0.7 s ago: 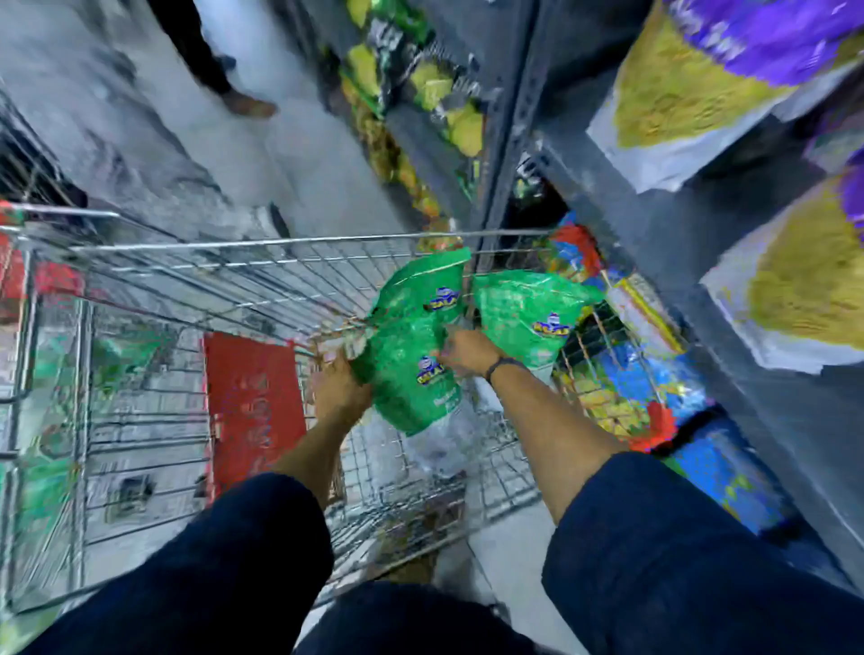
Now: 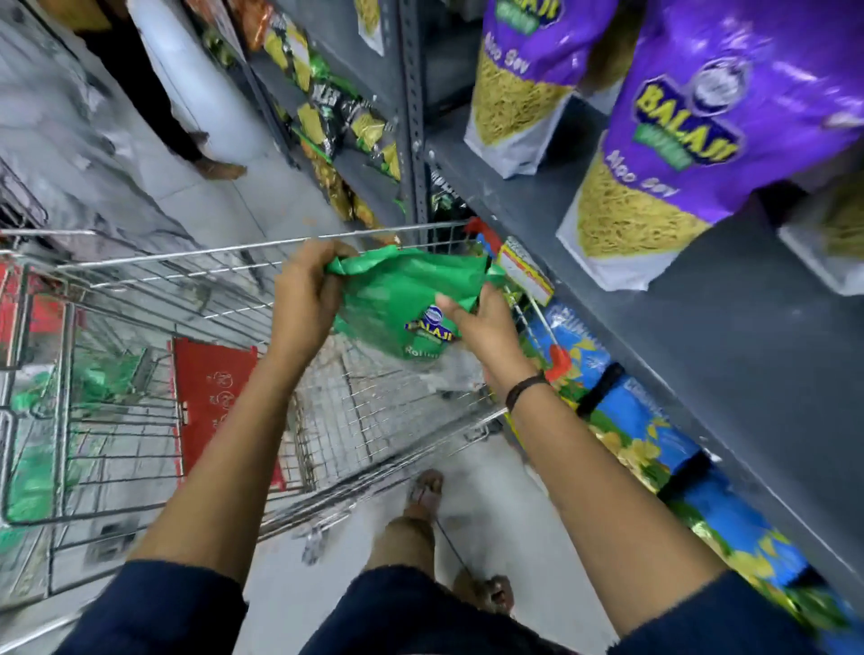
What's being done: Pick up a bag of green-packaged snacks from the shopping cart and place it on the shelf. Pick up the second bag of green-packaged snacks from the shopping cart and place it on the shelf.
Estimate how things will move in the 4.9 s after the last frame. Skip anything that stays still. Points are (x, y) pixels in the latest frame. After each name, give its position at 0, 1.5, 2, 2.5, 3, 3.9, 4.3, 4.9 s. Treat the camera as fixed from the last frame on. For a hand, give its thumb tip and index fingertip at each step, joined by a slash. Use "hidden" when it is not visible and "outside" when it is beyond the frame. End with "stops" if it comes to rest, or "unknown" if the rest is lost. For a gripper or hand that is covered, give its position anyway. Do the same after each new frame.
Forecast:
green Balaji snack bag: (408, 305) outside outside stops
green Balaji snack bag: (365, 290) (365, 290) (365, 290) (365, 290) (370, 311) outside outside outside
left hand: (332, 280)/(355, 252) outside (639, 291)/(652, 292) (331, 317)/(324, 328) (328, 319)/(332, 313) outside outside outside
right hand: (438, 289)/(456, 287) outside (815, 394)/(827, 396) (411, 281)/(420, 277) (397, 279)/(407, 271) unknown

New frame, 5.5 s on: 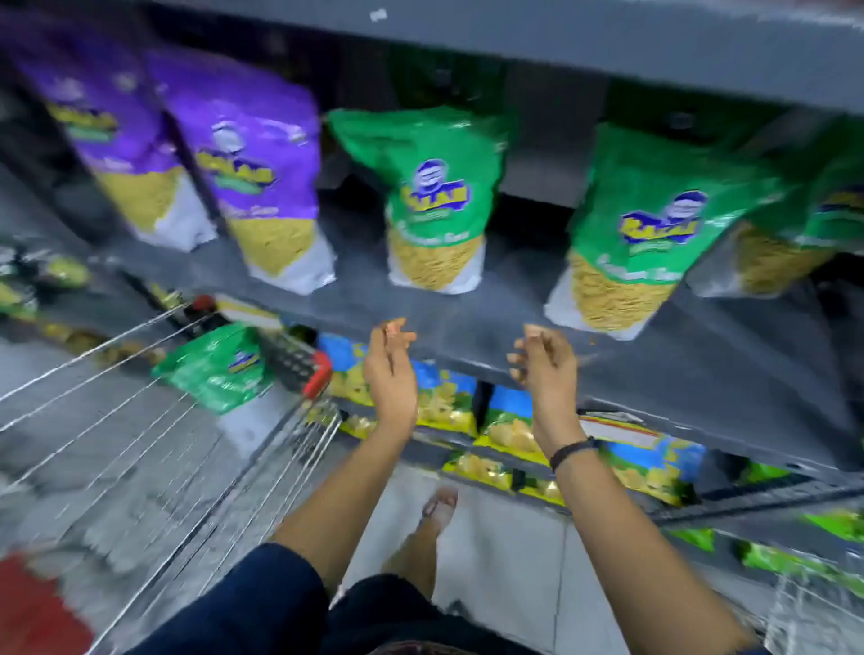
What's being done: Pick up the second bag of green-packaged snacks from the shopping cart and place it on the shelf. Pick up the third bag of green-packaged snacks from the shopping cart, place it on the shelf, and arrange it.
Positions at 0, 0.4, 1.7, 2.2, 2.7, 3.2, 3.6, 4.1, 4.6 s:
green Balaji snack bag: (645, 232) (645, 232) (645, 232) (645, 232) (645, 232) (645, 232) (645, 232) (624, 246) (601, 252)
green Balaji snack bag: (229, 382) (229, 382) (329, 378) (838, 309) (846, 304) (853, 288) (835, 298) stops
left hand: (391, 330)/(406, 323) (154, 438)/(172, 440) (332, 357)/(329, 340) (794, 278)/(753, 262) (737, 266)/(734, 274) (773, 295)/(761, 293) (649, 326)/(636, 321) (562, 267)/(539, 270) (423, 298)/(409, 293)
right hand: (530, 332)/(526, 335) (247, 390)/(232, 396) (420, 367)/(451, 385) outside outside/(850, 346) (857, 337)/(832, 328) (807, 383)/(790, 389) (639, 298)/(623, 290) (535, 341)/(526, 338)

